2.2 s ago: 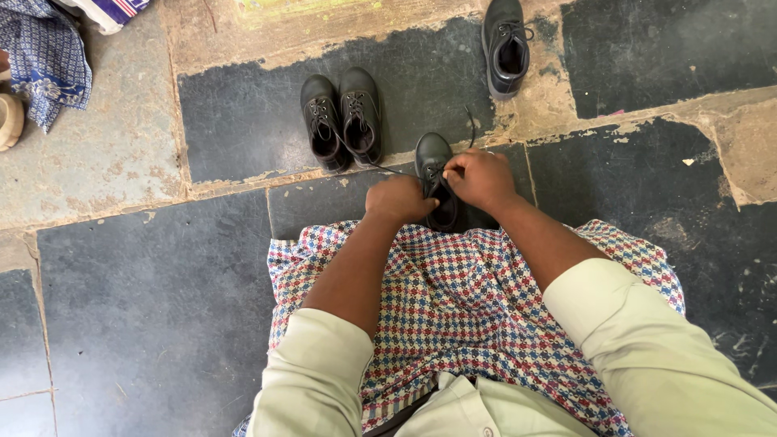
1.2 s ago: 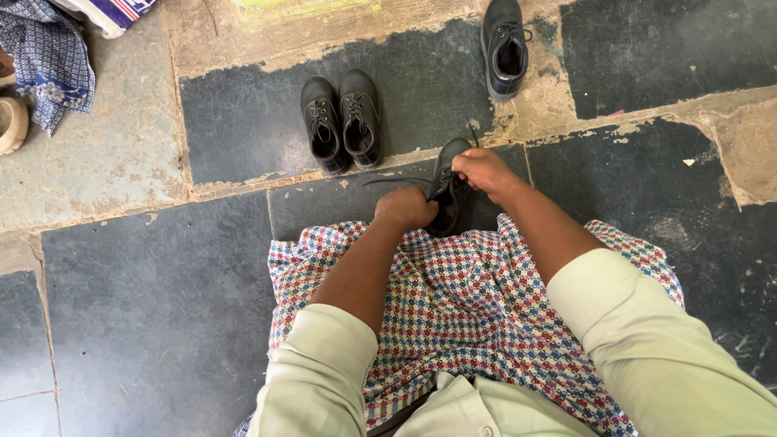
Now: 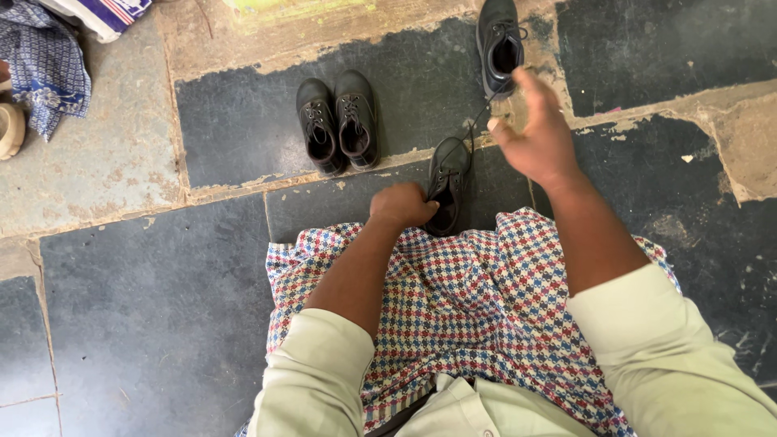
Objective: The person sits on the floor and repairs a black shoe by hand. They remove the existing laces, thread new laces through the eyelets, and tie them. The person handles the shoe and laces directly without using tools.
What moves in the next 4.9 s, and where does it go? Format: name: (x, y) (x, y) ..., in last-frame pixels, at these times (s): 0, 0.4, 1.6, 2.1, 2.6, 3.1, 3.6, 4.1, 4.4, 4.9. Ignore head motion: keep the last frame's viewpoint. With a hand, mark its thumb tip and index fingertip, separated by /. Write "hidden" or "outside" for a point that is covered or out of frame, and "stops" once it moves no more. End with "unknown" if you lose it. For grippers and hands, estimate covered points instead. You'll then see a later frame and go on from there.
black leather shoe: (448, 186) (445, 185) (448, 177) (446, 175) (440, 183) (440, 175) stops
black shoelace: (476, 124) (486, 114) hidden hidden (514, 158) (498, 147) (500, 133) (498, 142) (543, 148) (545, 144)
left hand: (437, 205)/(421, 203) (440, 204)/(423, 190) (417, 184)/(412, 180) (428, 190)/(429, 184) (429, 172)/(429, 158) (432, 179)/(430, 167) (471, 154)/(476, 154) (446, 160)/(440, 158) (457, 172)/(443, 171) (334, 215)/(316, 217)
right hand: (496, 118)/(514, 77) (454, 171)/(452, 165) outside (575, 76)/(581, 75) (512, 136)/(499, 124) (502, 143)/(487, 141) (537, 118)/(522, 103) (521, 137)/(518, 104) (455, 179)/(447, 161) (470, 172)/(472, 166)

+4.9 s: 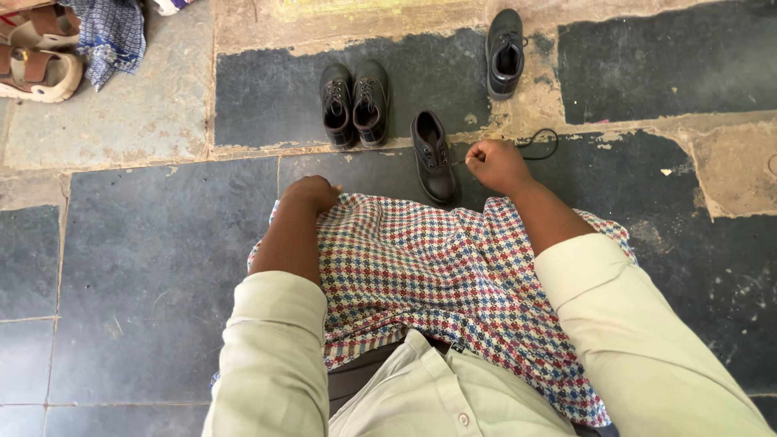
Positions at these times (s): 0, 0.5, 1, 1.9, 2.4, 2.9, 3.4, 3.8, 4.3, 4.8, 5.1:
black leather shoe: (433, 158) (433, 158) (433, 158) (439, 163) (440, 165) (443, 168) (444, 169) (445, 171) (447, 175) stops
left hand: (343, 184)/(326, 186) (338, 187)/(316, 188) (416, 195)/(405, 186) (430, 178)/(431, 143) (435, 181)/(428, 163) (441, 188)/(438, 164) (441, 179)/(437, 168) (437, 180)/(437, 167) (436, 180)/(439, 176) (433, 180)/(442, 176) (446, 210)/(423, 155)
right hand: (468, 160)/(471, 156) (460, 165)/(462, 162) (456, 167)/(459, 166) (454, 171)/(457, 167) (450, 171)/(455, 169) (451, 172)/(455, 171) (450, 174)/(454, 172) (449, 171)/(441, 143) (445, 183)/(455, 174) (445, 190)/(453, 184) (445, 179)/(450, 177)

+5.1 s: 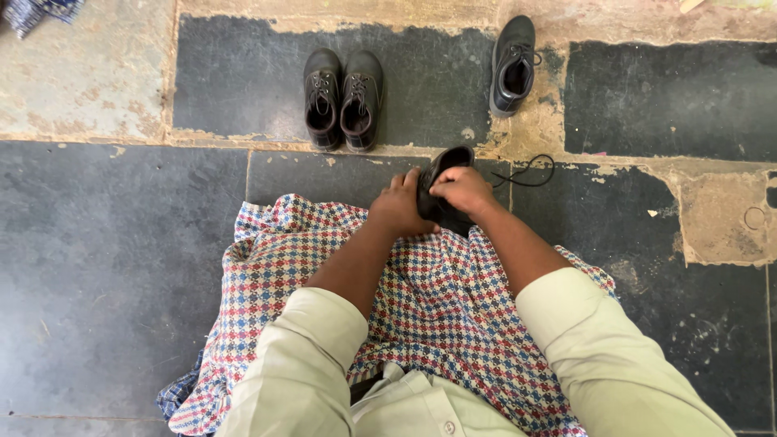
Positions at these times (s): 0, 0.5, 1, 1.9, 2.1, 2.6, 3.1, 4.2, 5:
black leather shoe: (437, 192) (460, 129) (463, 148) (454, 143) (455, 148) (458, 147) stops
black shoelace: (524, 170) (500, 178) (462, 190) (459, 201) (457, 200) (444, 196) (440, 194) stops
left hand: (433, 227)/(414, 164) (436, 186)/(426, 115) (428, 200)/(430, 127) (440, 195)/(424, 137) (442, 194)/(427, 136) (424, 179)/(426, 143) (423, 174)/(425, 143) (420, 170)/(422, 143) (427, 167)/(426, 138)
right hand: (432, 191)/(436, 188) (461, 162)/(469, 154) (490, 150)/(496, 148) (457, 162)/(457, 150) (457, 166)/(457, 154) (455, 166)/(451, 154) (449, 159)/(448, 152) (446, 158)/(443, 152) (449, 165)/(442, 158)

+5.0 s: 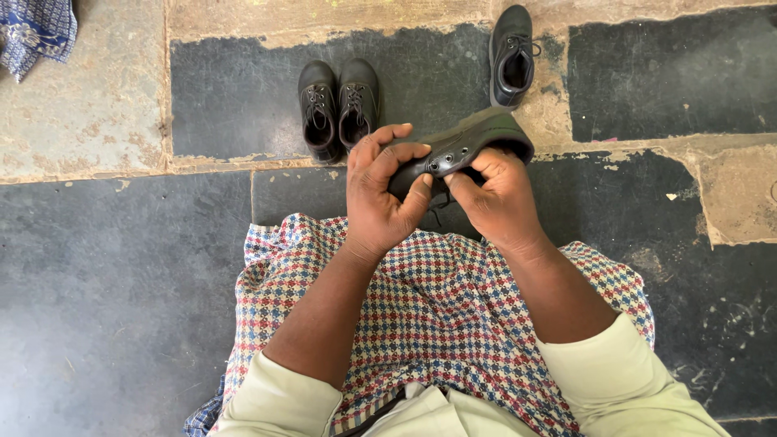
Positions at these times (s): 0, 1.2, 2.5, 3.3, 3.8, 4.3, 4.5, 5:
black leather shoe: (454, 151) (451, 169) (442, 162) (433, 164) (431, 161) (432, 156) (431, 154) (427, 144)
black shoelace: (438, 203) (391, 161) (442, 175) (439, 178) (436, 177) (436, 174) stops
left hand: (424, 179)/(420, 150) (290, 123)/(291, 117) (430, 182)/(432, 173) (426, 180)/(423, 178) (420, 181)/(415, 183) (419, 180)/(412, 186) (417, 180)/(412, 187) (420, 173)/(413, 178)
right hand: (447, 175)/(439, 168) (463, 195)/(448, 171) (476, 175)/(452, 161) (473, 167)/(442, 158) (468, 175)/(438, 160) (468, 173)/(439, 155) (464, 176)/(437, 152) (461, 175)/(439, 141)

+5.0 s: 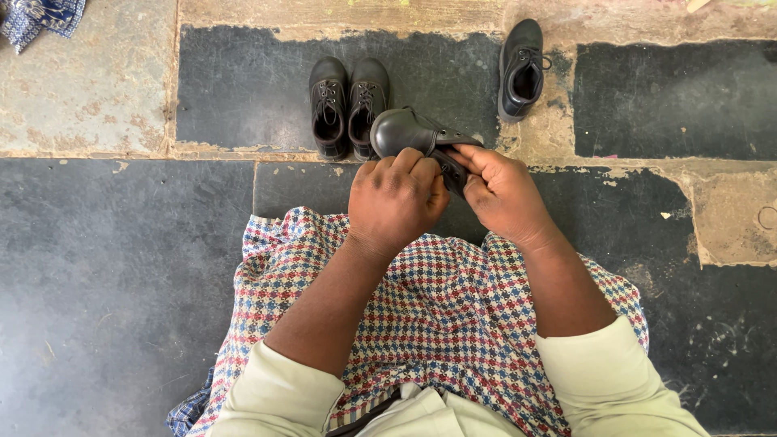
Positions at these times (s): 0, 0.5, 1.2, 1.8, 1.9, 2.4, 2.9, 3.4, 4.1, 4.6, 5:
black leather shoe: (437, 147) (439, 143) (449, 199) (450, 192) (450, 187) (459, 164) (466, 178) (475, 160) (489, 169) (493, 163) (502, 155)
black shoelace: (447, 171) (448, 171) (439, 170) (442, 181) (442, 181) (490, 159) (491, 174) (477, 170) (481, 173) (482, 164) (480, 186)
left hand: (430, 174)/(423, 179) (442, 173)/(433, 169) (440, 191)/(433, 177) (425, 160)/(414, 149) (421, 157)/(410, 143) (424, 157)/(414, 142) (436, 160)/(431, 149) (437, 162)/(430, 140) (426, 155)/(434, 174) (416, 151)/(417, 163) (414, 150)/(411, 148)
right hand: (470, 179)/(449, 144) (461, 171)/(456, 143) (453, 182)/(448, 165) (464, 183)/(468, 163) (471, 178)/(477, 158) (540, 137)/(560, 113) (521, 140)/(540, 124) (506, 140)/(510, 132) (512, 145)/(518, 145) (518, 132)/(526, 130) (525, 128)/(532, 125)

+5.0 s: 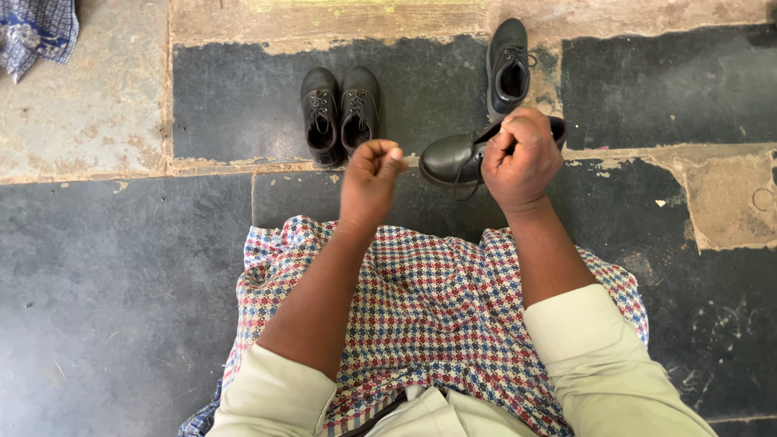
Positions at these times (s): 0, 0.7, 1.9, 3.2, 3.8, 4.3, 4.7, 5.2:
black leather shoe: (484, 153) (456, 151) (449, 138) (454, 135) (453, 141) (450, 141) (448, 138) (445, 169)
black shoelace: (465, 185) (462, 170) (464, 163) (457, 175) (457, 177) (454, 177) (449, 169) (523, 134)
left hand: (402, 154)/(400, 152) (431, 163)/(418, 152) (421, 156)/(408, 143) (425, 160)/(410, 140) (426, 164)/(411, 144) (427, 168)/(407, 145) (426, 174)/(402, 146) (418, 183)/(404, 164)
right hand: (505, 125)/(510, 122) (523, 124)/(558, 99) (504, 133)/(511, 112) (477, 142)/(492, 114) (470, 144)/(491, 112) (471, 147)/(479, 116) (462, 148)/(462, 140) (608, 98)/(606, 97)

